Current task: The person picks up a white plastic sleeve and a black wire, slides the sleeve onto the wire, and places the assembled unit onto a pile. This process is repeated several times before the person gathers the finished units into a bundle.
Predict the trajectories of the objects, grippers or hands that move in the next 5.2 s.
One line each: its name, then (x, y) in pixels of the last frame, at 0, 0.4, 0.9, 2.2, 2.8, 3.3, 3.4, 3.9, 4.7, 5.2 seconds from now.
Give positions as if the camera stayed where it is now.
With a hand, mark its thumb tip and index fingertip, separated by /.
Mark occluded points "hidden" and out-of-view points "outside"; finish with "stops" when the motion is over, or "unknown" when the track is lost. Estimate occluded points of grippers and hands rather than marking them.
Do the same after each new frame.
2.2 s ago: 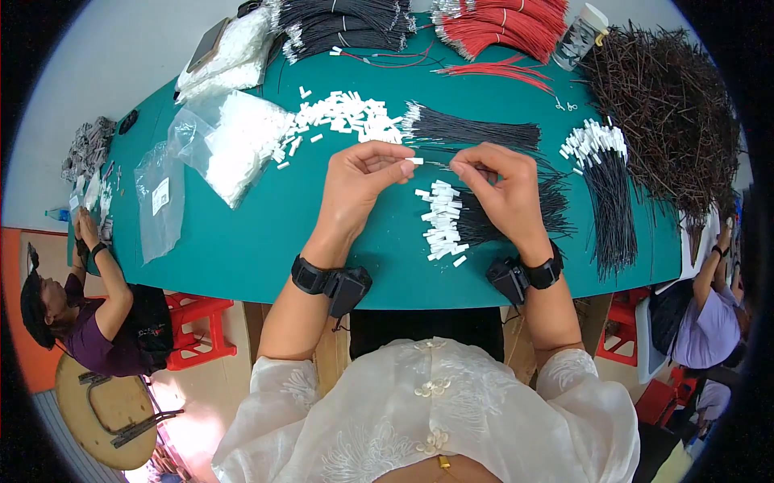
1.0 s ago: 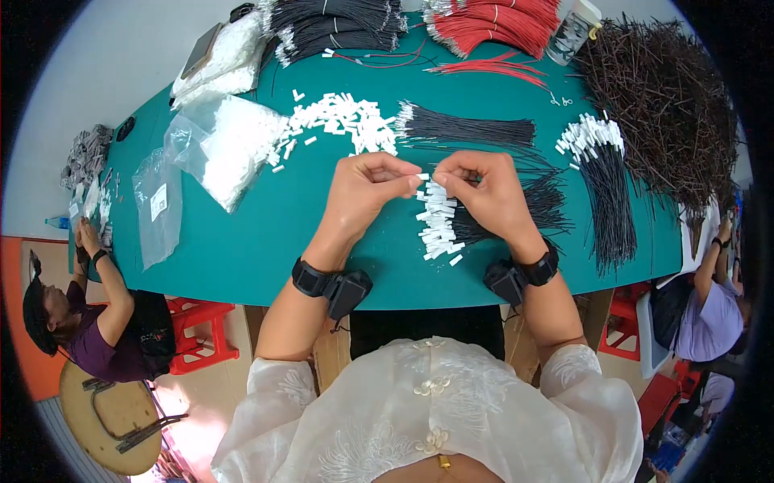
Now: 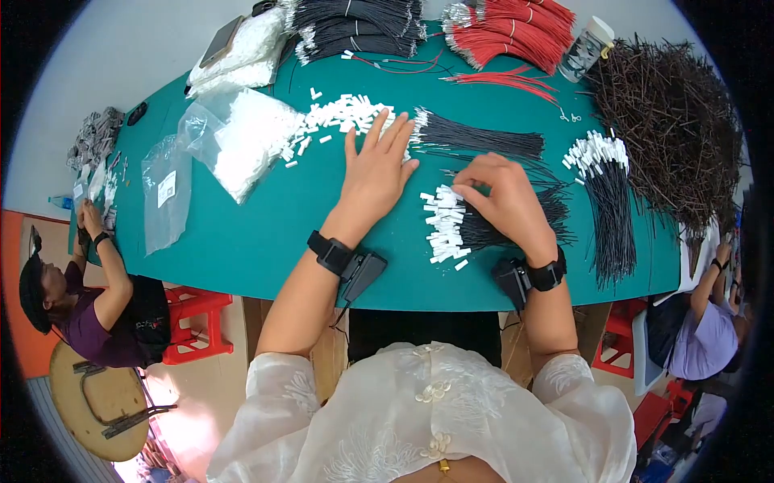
white plastic sleeve: hidden hidden (410, 169) (428, 174) stops
left hand: (410, 160)/(409, 125) (408, 171)/(410, 149) (406, 173)/(403, 166) (430, 178)/(432, 172) (431, 176)/(430, 174) (429, 176)/(429, 173) (430, 175)/(430, 170) (423, 167)/(432, 161) stops
right hand: (459, 191)/(463, 186) (481, 166)/(482, 155) (475, 176)/(478, 171) (454, 177)/(457, 172) (455, 178)/(454, 173) (458, 179)/(458, 173) (459, 178)/(459, 172) (464, 172)/(464, 166) (460, 178)/(461, 171) (456, 178)/(456, 172)

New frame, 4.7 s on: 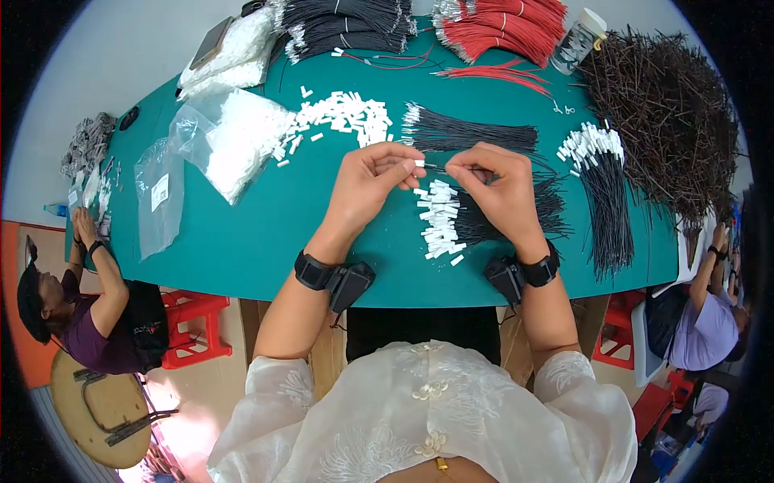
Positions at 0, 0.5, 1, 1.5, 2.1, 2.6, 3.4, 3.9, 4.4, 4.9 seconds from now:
left hand: (413, 163)/(423, 155) (416, 166)/(428, 156) (422, 176)/(422, 161) (413, 167)/(417, 157) (400, 149)/(407, 142) (405, 154)/(410, 150) (412, 162)/(416, 160) (414, 165)/(418, 162) stops

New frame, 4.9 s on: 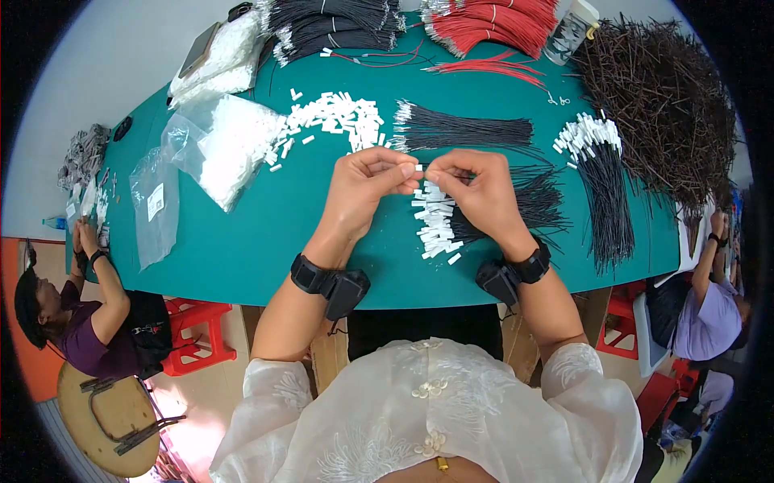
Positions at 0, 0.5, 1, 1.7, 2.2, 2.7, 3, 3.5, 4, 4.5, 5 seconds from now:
white plastic sleeve: (407, 175) (407, 175) (409, 176) (408, 164) (407, 162) (410, 162) (412, 164) (418, 172) (439, 189) hidden hidden
black wire: (472, 176) (491, 191) hidden hidden hidden hidden hidden hidden hidden hidden hidden
white plastic sleeve: (417, 168) (436, 184) hidden hidden hidden hidden hidden hidden hidden hidden hidden
black wire: hidden hidden (486, 172) (479, 166) (473, 170) (473, 171) (471, 172) (472, 180) (493, 195) hidden hidden
white plastic sleeve: hidden hidden hidden hidden hidden hidden hidden hidden hidden (388, 155) (404, 155)
left hand: (409, 165)/(413, 159) (404, 165)/(405, 158) (403, 176)/(404, 163) (406, 162)/(406, 153) (402, 158)/(404, 153) (404, 161)/(405, 156) (405, 163)/(406, 159) (412, 168)/(412, 167) (437, 195)/(439, 183) (386, 161)/(384, 149) (401, 161)/(397, 151)
right hand: (433, 173)/(435, 170) (454, 186)/(457, 180) (458, 169)/(459, 162) (448, 164)/(444, 158) (444, 169)/(443, 161) (442, 170)/(442, 163) (441, 171)/(442, 166) (434, 175)/(436, 171) (462, 172)/(464, 164) (462, 163)/(466, 157) (459, 151)/(451, 144)

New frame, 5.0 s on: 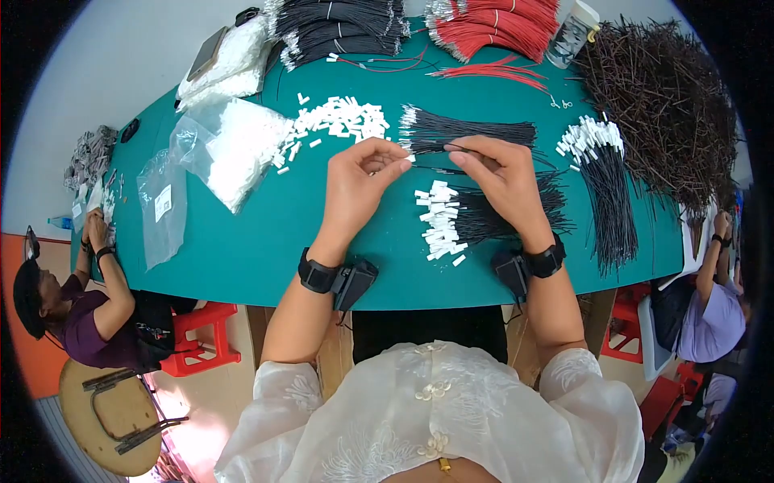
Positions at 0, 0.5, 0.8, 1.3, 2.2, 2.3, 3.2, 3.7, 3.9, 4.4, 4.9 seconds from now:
white plastic sleeve: (409, 158) (411, 161) (409, 161) (421, 173) (416, 162) (414, 159) (414, 169) (404, 154) (407, 157) (410, 162) (412, 165)
black wire: (484, 153) (481, 163) (481, 167) (479, 175) (482, 170) (483, 170) (481, 175) (480, 170) (481, 170) (478, 170) (475, 172)
left hand: (406, 163)/(403, 154) (407, 161)/(408, 155) (406, 158)/(405, 154) (418, 172)/(418, 164) (411, 163)/(415, 151) (412, 163)/(419, 153) (420, 175)/(422, 159) (407, 160)/(406, 149) (401, 153)/(408, 150) (402, 156)/(409, 156) (401, 159)/(406, 158)
right hand: (462, 154)/(455, 147) (455, 163)/(451, 157) (452, 167)/(450, 161) (446, 174)/(445, 165) (454, 167)/(455, 162) (452, 167)/(456, 162) (448, 172)/(449, 167) (450, 167)/(451, 162) (450, 166)/(452, 163) (446, 169)/(449, 164) (444, 171)/(447, 167)

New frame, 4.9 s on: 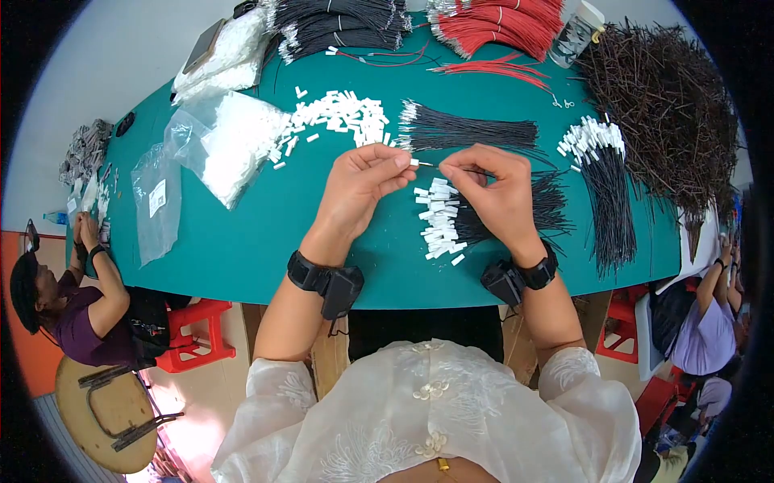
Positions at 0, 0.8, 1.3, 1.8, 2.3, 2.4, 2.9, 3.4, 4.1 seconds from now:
black wire: (478, 171) (476, 175) (475, 176) (472, 179) (475, 180) (494, 173) hidden hidden hidden
white plastic sleeve: hidden hidden hidden hidden hidden hidden hidden (380, 173) (411, 165)
left hand: (401, 156)/(406, 155) (405, 160)/(408, 161) (411, 163)/(413, 166) (410, 162)/(410, 165) (411, 164)/(411, 164) (406, 160)/(405, 161) (386, 169)/(384, 158) (376, 178)/(374, 164) (408, 167)/(406, 163)
right hand: (446, 170)/(449, 166) (442, 170)/(442, 164) (440, 170)/(440, 163) (437, 173)/(437, 166) (442, 174)/(444, 167) (464, 171)/(468, 163) (466, 170)/(468, 160) (456, 164)/(455, 158) (450, 171)/(449, 162)

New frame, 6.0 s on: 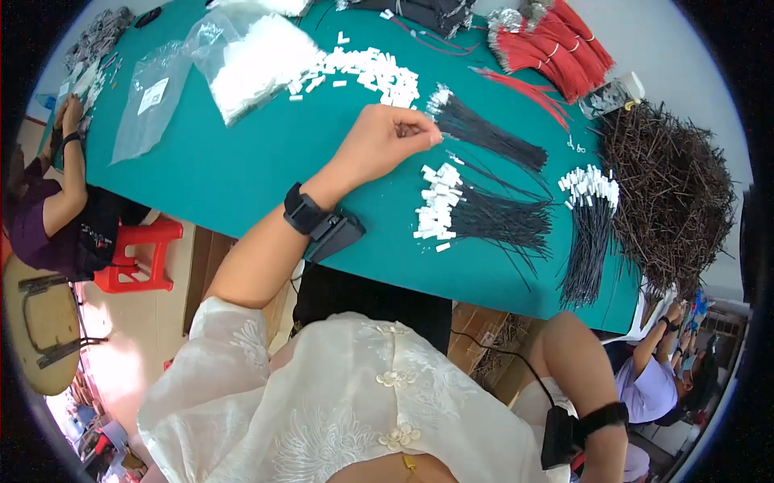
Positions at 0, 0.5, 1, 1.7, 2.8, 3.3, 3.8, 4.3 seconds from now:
black wire: (496, 157) (496, 168) (499, 171) (494, 173) hidden (491, 174) stops
white plastic sleeve: (435, 138) (437, 143) (396, 141) hidden hidden hidden hidden hidden
white plastic sleeve: hidden hidden hidden hidden (382, 127) (381, 131) (422, 124) (432, 136)
left hand: (438, 140)/(436, 140) (432, 142)/(430, 141) (386, 144)/(390, 135) (393, 145)/(399, 142) (375, 133)/(377, 122) (377, 132)/(375, 127) (420, 131)/(430, 123) (431, 125)/(436, 118)
right hand: outside (456, 154)/(459, 144) (473, 158)/(475, 150) (466, 160)/(471, 155) unknown

